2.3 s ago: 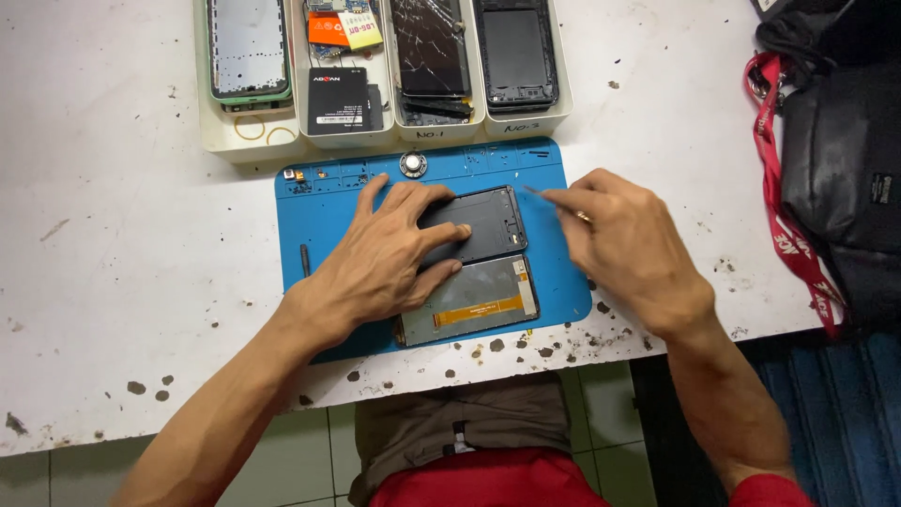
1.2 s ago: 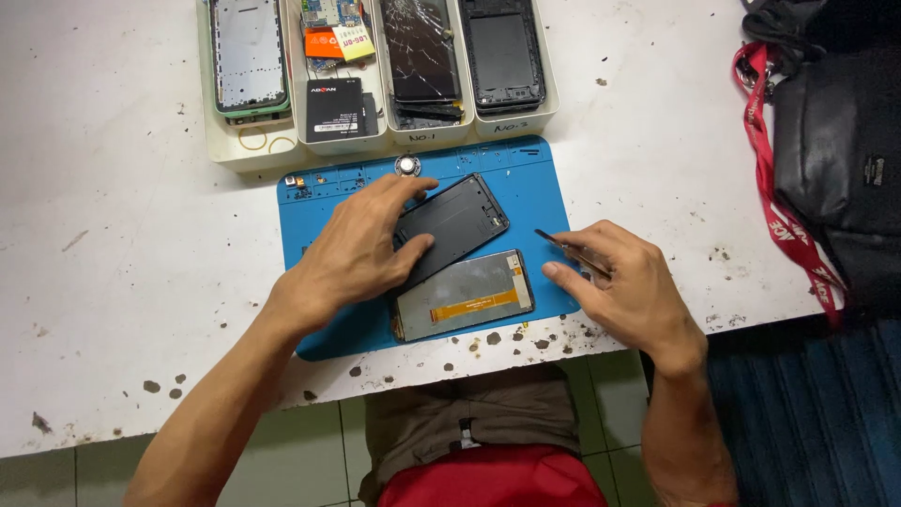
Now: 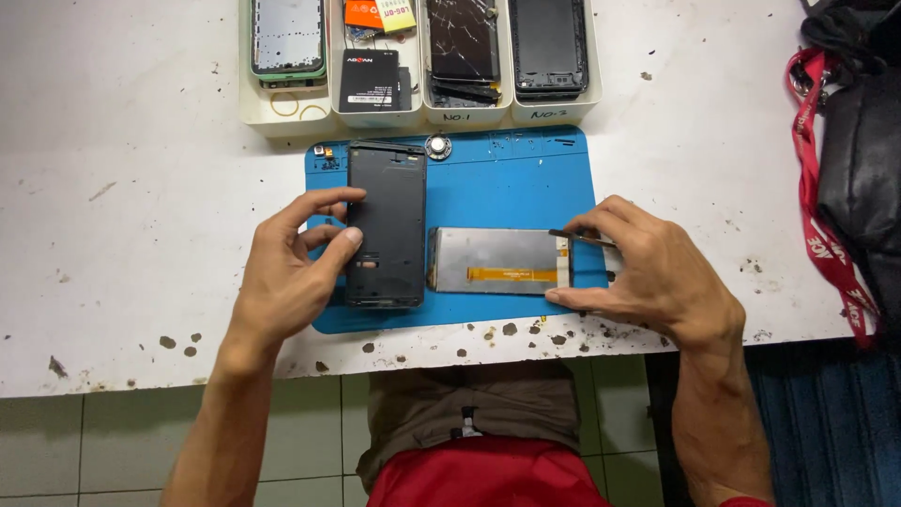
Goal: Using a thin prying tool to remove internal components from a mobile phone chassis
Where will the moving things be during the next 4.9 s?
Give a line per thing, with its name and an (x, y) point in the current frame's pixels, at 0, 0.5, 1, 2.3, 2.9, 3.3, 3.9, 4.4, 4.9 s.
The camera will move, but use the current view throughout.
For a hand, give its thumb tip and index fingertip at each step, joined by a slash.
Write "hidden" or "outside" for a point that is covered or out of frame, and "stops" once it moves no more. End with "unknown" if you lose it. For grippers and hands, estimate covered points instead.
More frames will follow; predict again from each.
black phone chassis: (386, 225) (410, 277) (410, 277) (404, 281) stops
silver LCD panel with orange ribbon cable: (500, 261) (514, 244) stops
thin metal prying tool: (608, 245) (624, 239) (517, 275) (468, 314) (458, 319) (448, 308) (442, 308) (443, 313) (449, 315)
left hand: (349, 234)/(360, 193) (393, 297)/(383, 265) (417, 297)/(398, 241) (411, 298)/(411, 252) stops
right hand: (549, 295)/(567, 233) (591, 265)/(591, 204) (510, 267)/(491, 257) (449, 289)/(439, 270) (441, 287)/(437, 277) (433, 282)/(431, 273) (427, 278)/(425, 270) (428, 286)/(425, 280) (432, 284)/(428, 273)

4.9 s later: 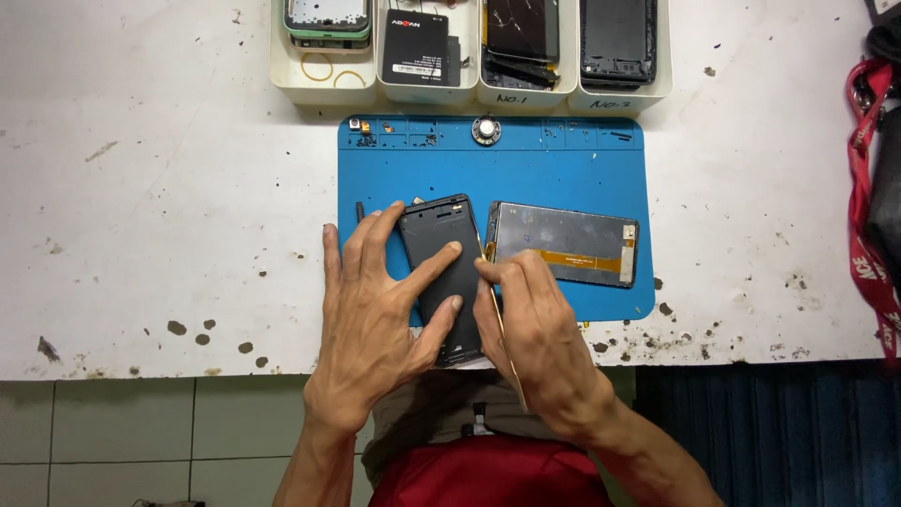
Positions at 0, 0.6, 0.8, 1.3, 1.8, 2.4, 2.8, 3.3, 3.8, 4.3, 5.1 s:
thin metal prying tool: (500, 318) (532, 315) (527, 314) (514, 316) (518, 321) (513, 318) (509, 317) (513, 325) (513, 327) (506, 326) (496, 333)
right hand: (481, 283)/(480, 271) (512, 288)/(511, 277) (505, 290)/(506, 282) (499, 287)/(496, 285) (501, 294)/(501, 287) (494, 292)/(496, 285) (491, 295)/(493, 282) (495, 300)/(498, 293) (493, 297)/(498, 293) (486, 301)/(492, 298) (480, 295)/(481, 300)

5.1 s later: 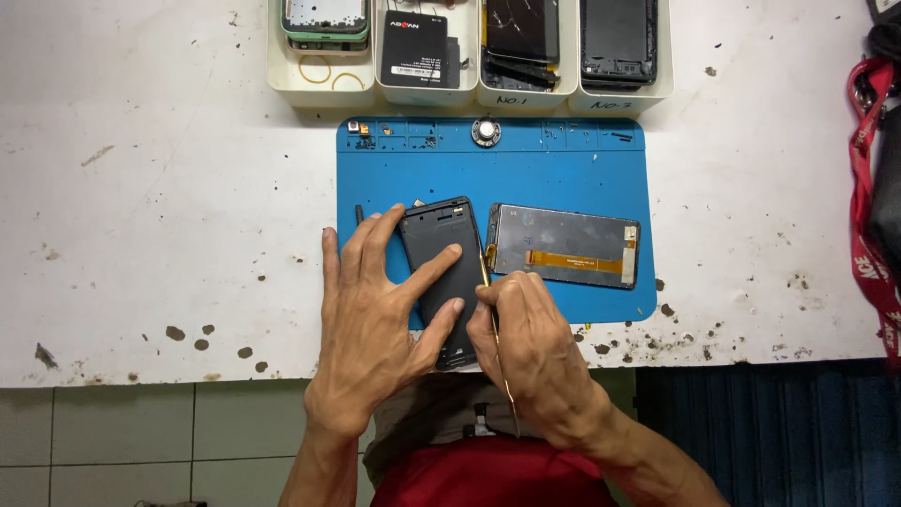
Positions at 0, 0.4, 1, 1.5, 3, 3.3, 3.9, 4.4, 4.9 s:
thin metal prying tool: (497, 338) (496, 327) (499, 328) (497, 321) (494, 337) (491, 326) (490, 313) stops
right hand: (480, 300)/(482, 305) (479, 296)/(480, 298) (481, 296)/(483, 302) (477, 293)/(481, 292) (478, 299)/(478, 296) (472, 293)/(475, 295) (472, 281)/(474, 278) (471, 282)/(473, 279) (468, 288)/(472, 284)

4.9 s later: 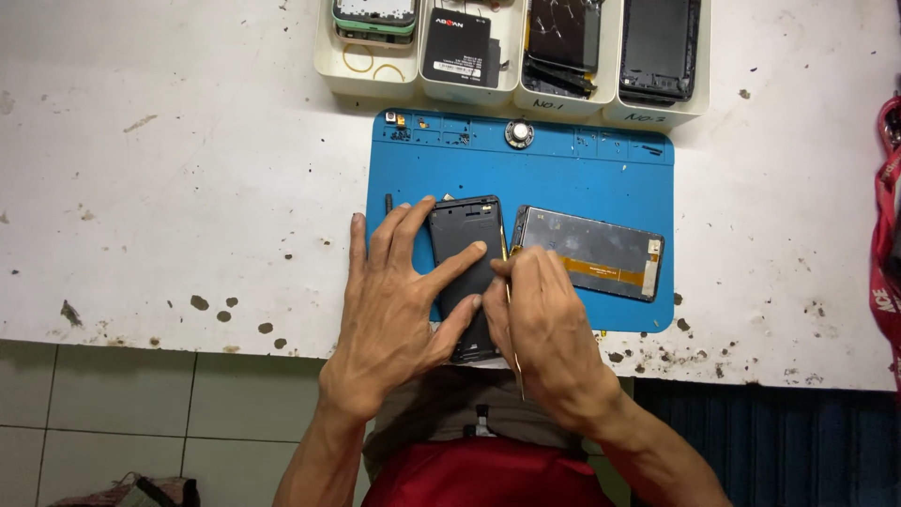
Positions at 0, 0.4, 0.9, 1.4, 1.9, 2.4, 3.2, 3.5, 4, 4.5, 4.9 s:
black phone chassis: (470, 279) (470, 278) (471, 279) (476, 281) (479, 285) (479, 282) (479, 282) (483, 285) (488, 296) (517, 294) (526, 288)
silver LCD panel with orange ribbon cable: (588, 253) (588, 253) (588, 253) (588, 253) (588, 253) (588, 253) (588, 253) (591, 258) (617, 256) (620, 244) (620, 244)
thin metal prying tool: (511, 310) (517, 323) (520, 306) (567, 287) (621, 294) (617, 362) (646, 279) (655, 268) (694, 259) (748, 255) (624, 255)
left hand: (474, 299)/(482, 245) (477, 296)/(484, 244) (479, 298)/(483, 245) (480, 299)/(484, 247) (476, 293)/(480, 238) (496, 316)/(494, 321) (409, 206)/(410, 180) (433, 233)/(508, 217) (434, 265)/(460, 250) (462, 330)/(484, 213) (468, 319)/(468, 282)
right hand: (492, 282)/(497, 279) (502, 289)/(503, 291) (500, 276)/(502, 272) (529, 274)/(520, 259) (591, 284)/(577, 269) (590, 365)/(576, 351) (627, 297)/(627, 257) (599, 307)/(613, 241) (654, 295)/(659, 214) (718, 272)/(695, 263) (597, 258)/(574, 234)

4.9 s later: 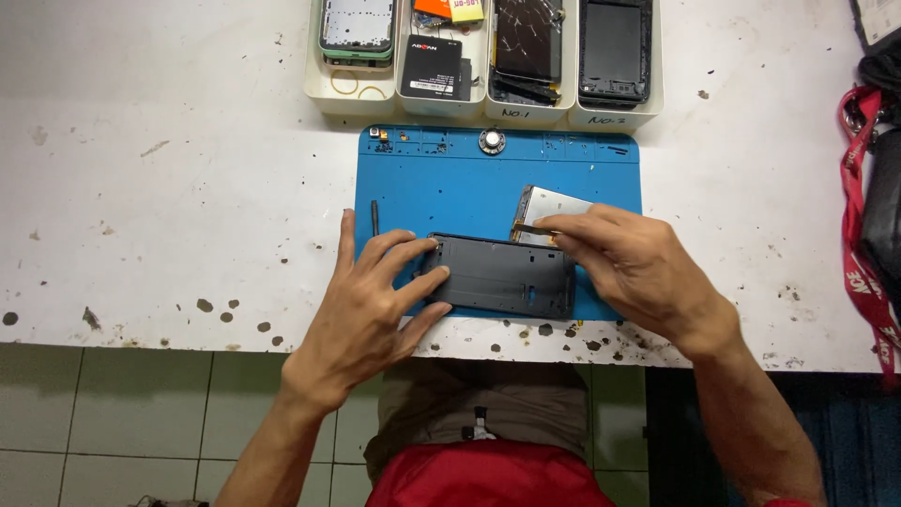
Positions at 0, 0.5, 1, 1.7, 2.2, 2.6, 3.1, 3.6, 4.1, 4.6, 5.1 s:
thin metal prying tool: (584, 239) (532, 253) (522, 249) (524, 253) (521, 253) (515, 253) (547, 278) (547, 312) (625, 368) stops
left hand: (447, 307)/(446, 273) (466, 313)/(444, 270) (479, 311)/(460, 266) (475, 311)/(461, 268) (475, 311)/(457, 269) (478, 312)/(459, 269) (467, 308)/(452, 267) (473, 306)/(466, 269) (406, 268)/(397, 259) (429, 217)/(434, 216) (438, 190)/(427, 196)
right hand: (560, 243)/(538, 223) (495, 247)/(484, 235) (486, 245)/(481, 232) (487, 246)/(483, 236) (481, 248)/(480, 237) (474, 246)/(469, 235) (517, 266)/(505, 258) (509, 298)/(494, 299) (590, 360)/(574, 357) (598, 357)/(581, 352) (595, 356)/(581, 353)

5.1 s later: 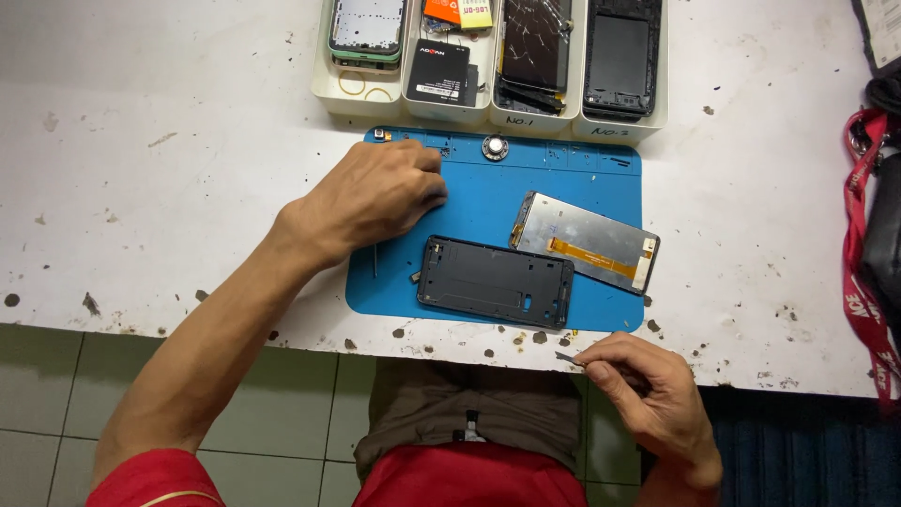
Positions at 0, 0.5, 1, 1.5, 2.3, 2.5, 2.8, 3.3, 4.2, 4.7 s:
thin metal prying tool: (626, 377) (625, 377) (625, 379) (628, 381) (631, 382) (631, 383) (630, 382) (627, 382) (561, 233) (522, 218)
left hand: (442, 193)/(431, 199) (406, 255)/(401, 256) (385, 256)/(385, 266) (314, 234)/(309, 222) (328, 194)/(330, 181) (348, 184)/(346, 172) (336, 177)/(354, 163) (342, 183)/(341, 177) (314, 189)/(327, 159) (446, 315)/(433, 270)
right hand: (591, 366)/(577, 361) (592, 367)/(579, 361) (593, 370)/(580, 364) (593, 371)/(580, 365) (593, 372)/(579, 365) (594, 371)/(580, 365) (593, 372)/(579, 363) (589, 370)/(576, 363) (515, 238)/(508, 235) (473, 237)/(470, 230)

